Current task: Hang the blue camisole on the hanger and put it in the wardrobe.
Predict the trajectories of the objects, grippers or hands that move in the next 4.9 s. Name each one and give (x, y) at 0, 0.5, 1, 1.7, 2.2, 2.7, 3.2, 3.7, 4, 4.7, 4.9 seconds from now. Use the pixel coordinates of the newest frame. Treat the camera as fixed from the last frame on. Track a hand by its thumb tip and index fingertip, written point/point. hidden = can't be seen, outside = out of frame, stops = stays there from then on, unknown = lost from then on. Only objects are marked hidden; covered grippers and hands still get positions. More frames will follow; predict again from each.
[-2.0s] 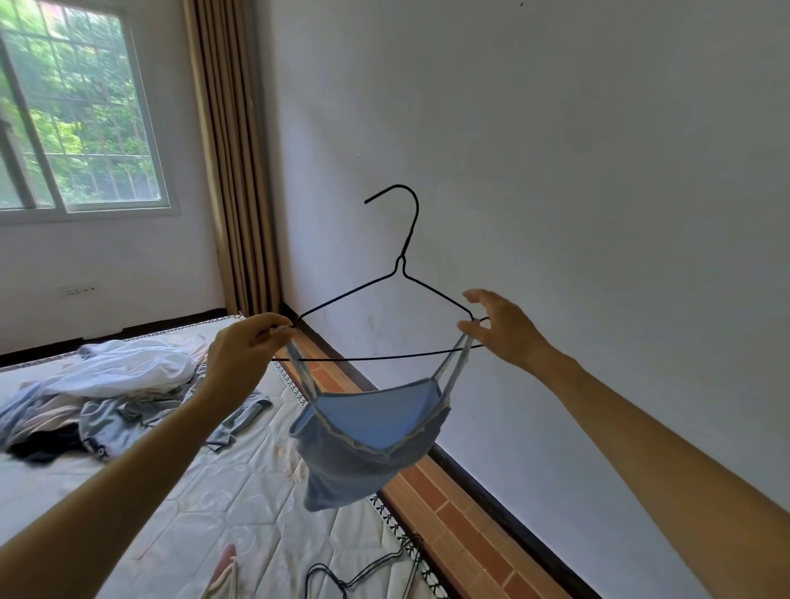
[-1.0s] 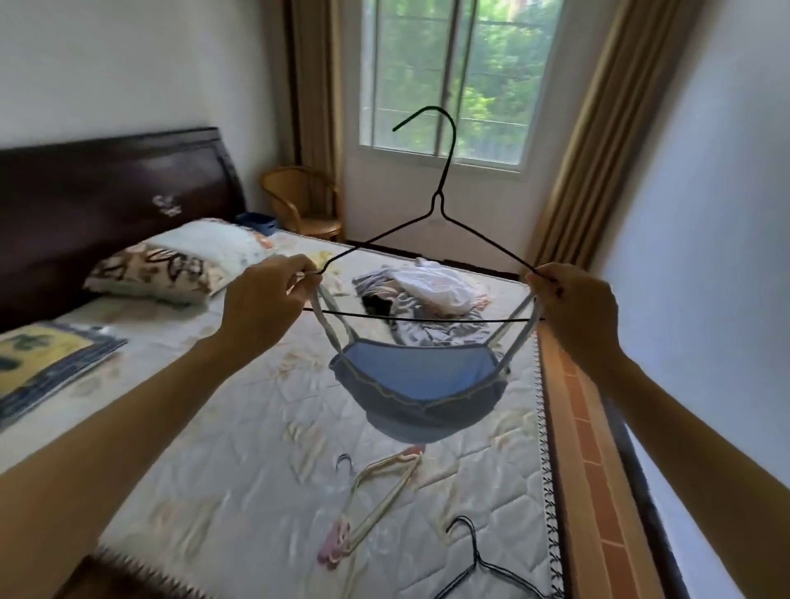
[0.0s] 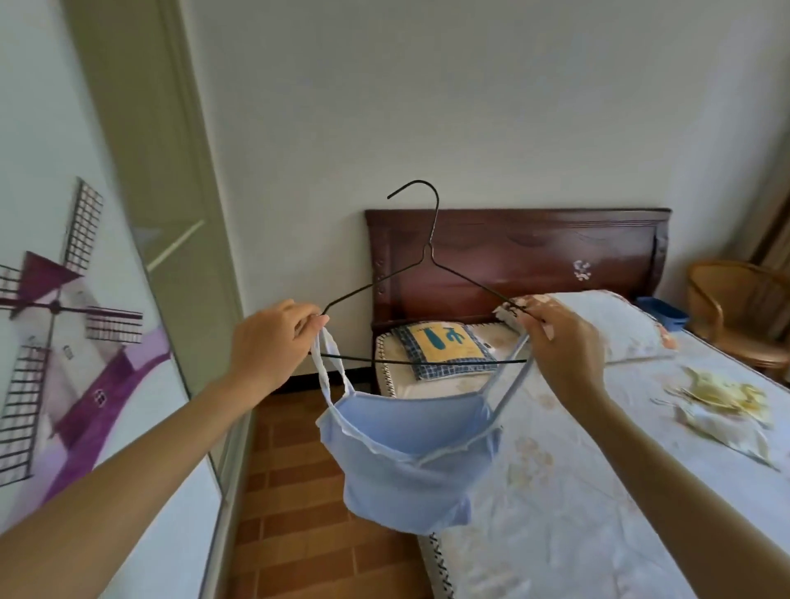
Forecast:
black wire hanger: (427, 296) (336, 259) (303, 192) (252, 118) (187, 72) (147, 64) (120, 47) (108, 27) outside outside outside
light blue camisole: (411, 457) (342, 390) (319, 313) (274, 227) (209, 187) (170, 171) (144, 152) (117, 124) (111, 93) (82, 61) (83, 64)
left hand: (318, 311)/(314, 322) (252, 274)/(249, 283) (237, 203)/(237, 213) (199, 126)/(202, 134) (131, 75)/(132, 82) (92, 65)/(91, 68) (56, 49)/(66, 58) (93, 25)/(73, 22) (110, 2)/(119, 18) outside outside
right hand: (525, 313)/(525, 312) (407, 264)/(407, 269) (360, 196)/(362, 200) (303, 123)/(304, 128) (240, 86)/(239, 91) (192, 77)/(195, 85) (173, 65)/(174, 71) (131, 33)/(128, 35) (108, 9)/(111, 16) outside outside

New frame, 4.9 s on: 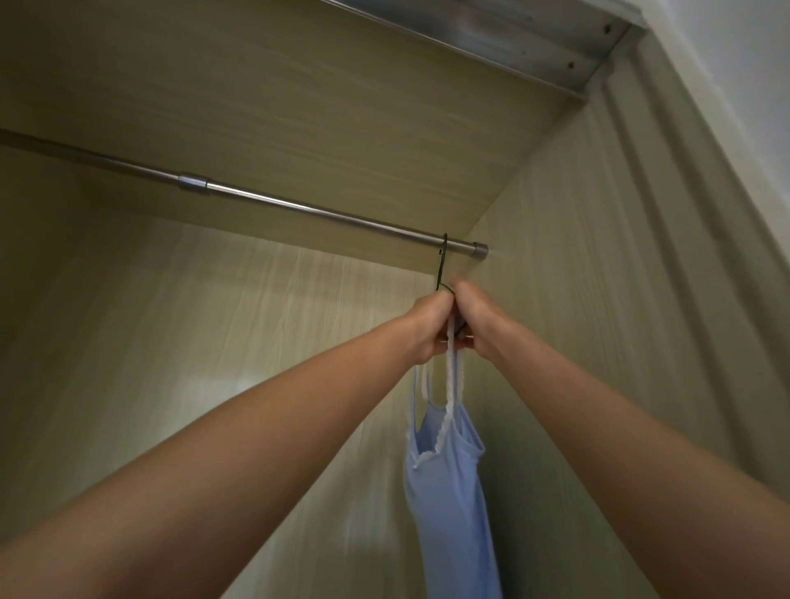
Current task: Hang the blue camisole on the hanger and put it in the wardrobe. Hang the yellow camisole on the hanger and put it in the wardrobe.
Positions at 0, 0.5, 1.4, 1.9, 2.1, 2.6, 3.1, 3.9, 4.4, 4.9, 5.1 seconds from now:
black wire hanger: (443, 285) (454, 273) (477, 316) hidden hidden hidden hidden hidden hidden hidden hidden
light blue camisole: (449, 497) (443, 504) (512, 598) hidden hidden hidden hidden hidden hidden hidden hidden
left hand: (451, 312)/(466, 318) (456, 295)/(476, 304) (353, 338)/(366, 345) unknown
right hand: (451, 280)/(434, 308) (456, 288)/(443, 296) (376, 321)/(374, 303) outside unknown

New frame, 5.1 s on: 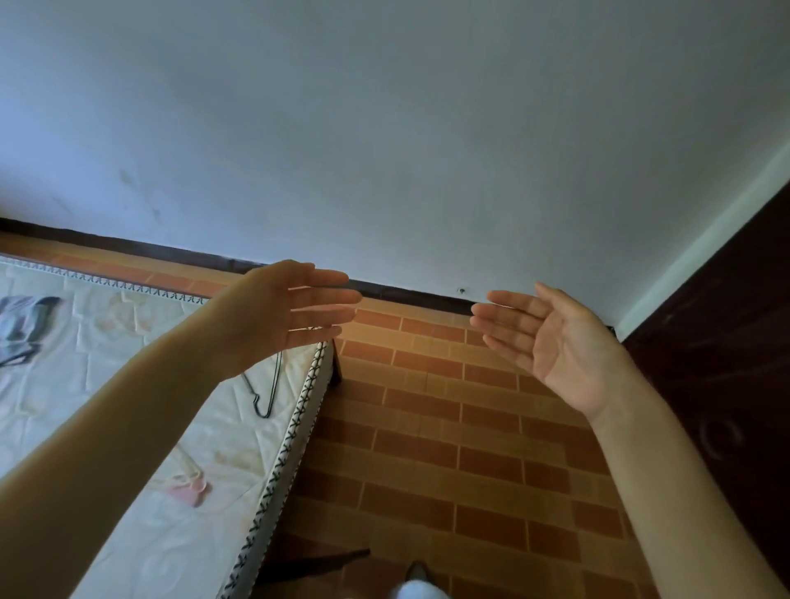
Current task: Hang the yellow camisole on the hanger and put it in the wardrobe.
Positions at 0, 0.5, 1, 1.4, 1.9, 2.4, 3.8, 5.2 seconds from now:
left hand: (313, 271)/(347, 283) (334, 166)/(361, 179) (285, 89)/(309, 97) (258, 70)/(279, 81) (210, 66)/(234, 71) (102, 65)/(122, 69) outside outside
right hand: (531, 286)/(484, 298) (467, 174)/(438, 189) (390, 94)/(369, 107) (345, 66)/(330, 80) (280, 54)/(271, 70) (172, 48)/(166, 64) outside outside

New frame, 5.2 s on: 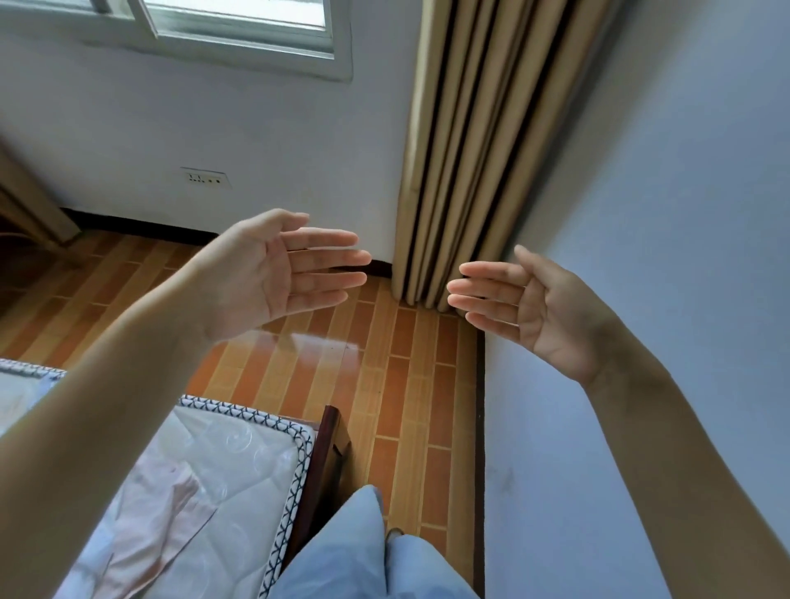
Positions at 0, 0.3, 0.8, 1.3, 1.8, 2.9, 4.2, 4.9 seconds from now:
left hand: (309, 222)/(346, 245) (311, 142)/(345, 165) (191, 54)/(232, 75) (73, 69)/(118, 73) (4, 110)/(44, 113) outside outside outside
right hand: (513, 251)/(459, 274) (473, 149)/(430, 173) (333, 45)/(306, 73) (184, 24)/(172, 45) (88, 62)/(88, 92) outside outside outside

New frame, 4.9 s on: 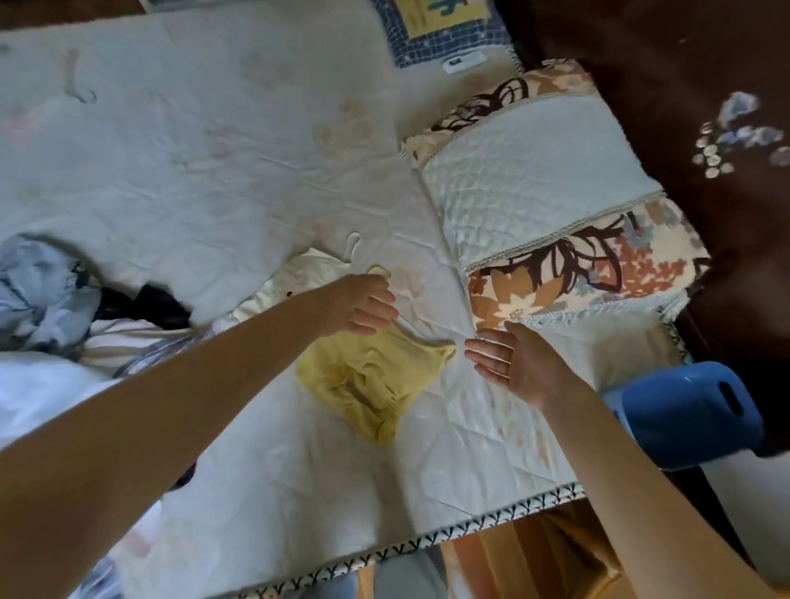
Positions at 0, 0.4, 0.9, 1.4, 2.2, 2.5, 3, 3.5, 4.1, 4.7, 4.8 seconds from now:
yellow camisole: (370, 373) (370, 373) (370, 373) (369, 357) (278, 324) (35, 451) hidden hidden hidden hidden hidden
left hand: (386, 285)/(395, 304) (390, 291)/(386, 293) (388, 293)/(382, 282) (373, 276)/(371, 276) (158, 229)/(171, 244) outside unknown
right hand: (502, 325)/(476, 334) (458, 324)/(455, 333) (447, 332)/(448, 339) (420, 310)/(428, 312) (358, 236)/(359, 238) (112, 169)/(120, 171) unknown

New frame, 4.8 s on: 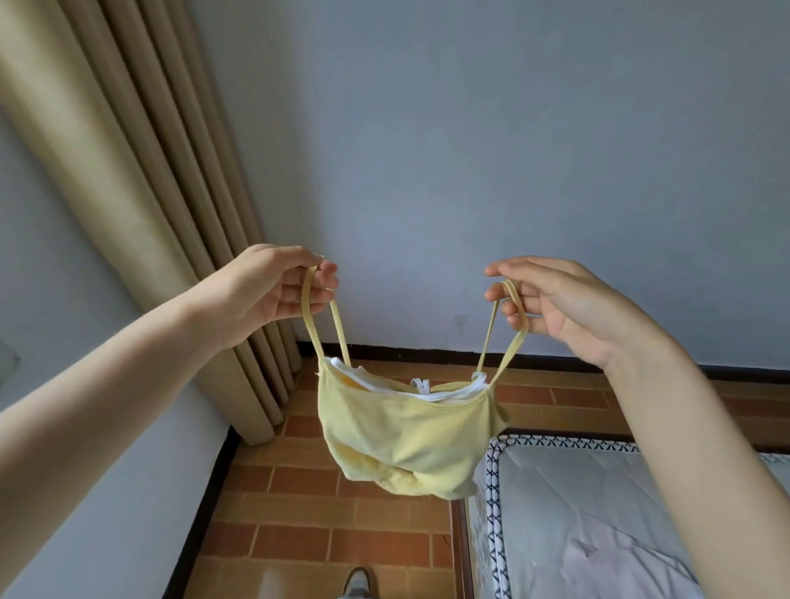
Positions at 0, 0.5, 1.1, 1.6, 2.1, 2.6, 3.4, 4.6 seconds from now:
yellow camisole: (407, 435) (389, 296) (443, 218) (530, 174) (596, 153) (705, 173) outside outside
left hand: (322, 262)/(336, 272) (350, 179)/(365, 189) (450, 134)/(459, 145) (551, 124)/(557, 129) (641, 125)/(645, 127) (773, 146)/(779, 151) outside outside
right hand: (496, 267)/(483, 273) (458, 209)/(453, 215) (500, 158)/(492, 167) (596, 147)/(590, 148) (694, 163)/(688, 158) outside outside outside

